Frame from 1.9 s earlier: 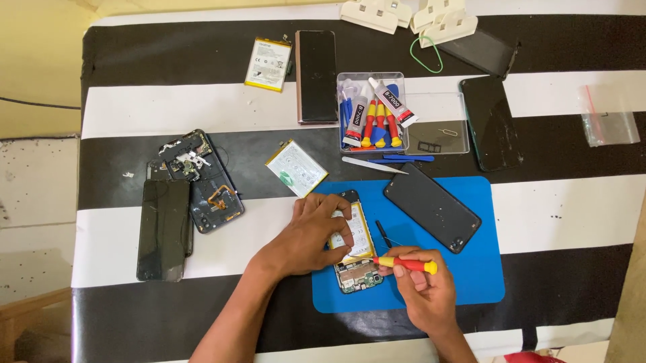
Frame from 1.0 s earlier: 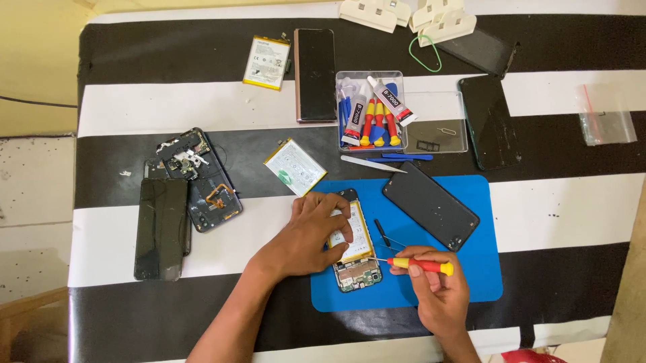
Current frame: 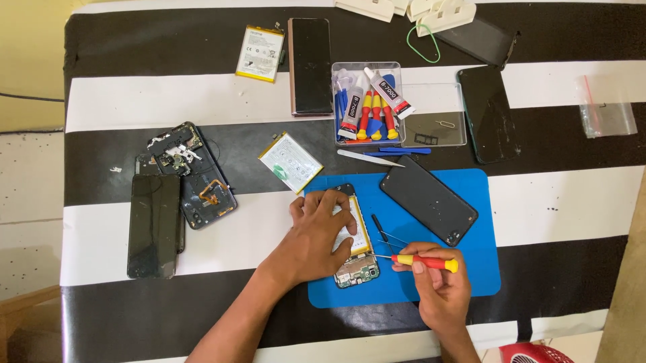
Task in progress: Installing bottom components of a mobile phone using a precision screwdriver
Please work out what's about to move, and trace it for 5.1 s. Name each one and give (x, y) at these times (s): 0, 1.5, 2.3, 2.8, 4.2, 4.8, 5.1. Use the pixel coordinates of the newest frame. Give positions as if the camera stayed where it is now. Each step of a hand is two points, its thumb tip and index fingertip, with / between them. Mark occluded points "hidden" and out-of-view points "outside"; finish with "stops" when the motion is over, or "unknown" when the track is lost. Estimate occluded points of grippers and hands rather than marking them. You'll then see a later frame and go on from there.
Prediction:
red and yellow precision screwdriver: (420, 261) (427, 259) (418, 255) (413, 254) (387, 255) (389, 252) (391, 249)
left hand: (351, 240)/(357, 231) (369, 249)/(363, 233) (361, 252)/(364, 236) (359, 250)/(364, 236) (333, 206)/(343, 199) stops
right hand: (415, 266)/(420, 255) (425, 263)/(429, 253) (411, 262)/(444, 244) (404, 261)/(436, 245) (370, 269)/(392, 249) (383, 256)/(401, 244) (379, 262)/(402, 238)

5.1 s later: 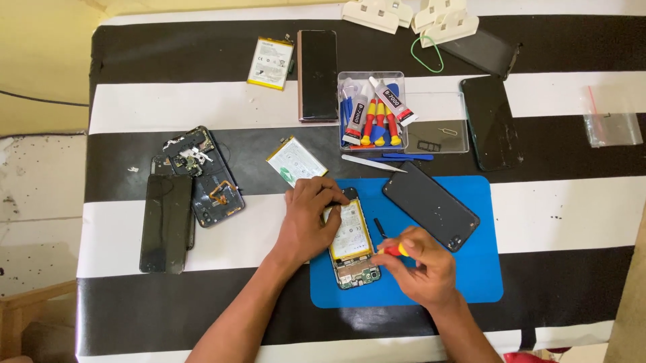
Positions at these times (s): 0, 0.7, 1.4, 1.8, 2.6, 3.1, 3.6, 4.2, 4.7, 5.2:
red and yellow precision screwdriver: (391, 250) (384, 245) (377, 255) (379, 254) (383, 253) (381, 255) (383, 249) (435, 198) (417, 213) (409, 251)
right hand: (379, 264)/(401, 239) (378, 250)/(365, 229) (379, 264)/(373, 253) (378, 267)/(371, 244) (384, 256)/(374, 242) (384, 260)/(372, 246) (377, 259)/(379, 233) (424, 203)/(465, 173) (407, 220)/(439, 185) (394, 258)/(431, 233)

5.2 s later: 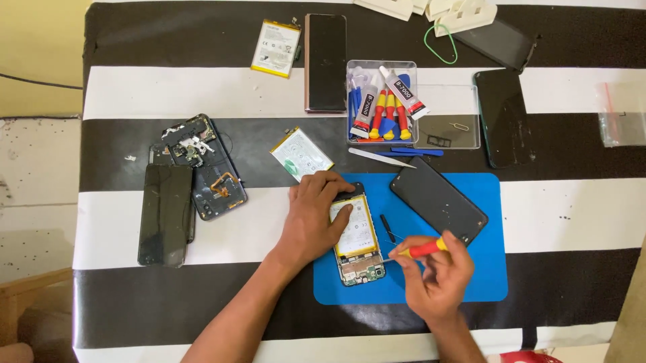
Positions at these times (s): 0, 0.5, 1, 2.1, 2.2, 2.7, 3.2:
red and yellow precision screwdriver: (418, 251) (427, 233) (430, 235) (419, 244) (419, 245) (432, 265) (409, 269)
right hand: (402, 257)/(442, 234) (414, 237)/(452, 214) (418, 235)/(462, 213) (405, 249)/(440, 228) (406, 250)/(442, 227) (416, 266)/(459, 251) (390, 271)/(427, 257)

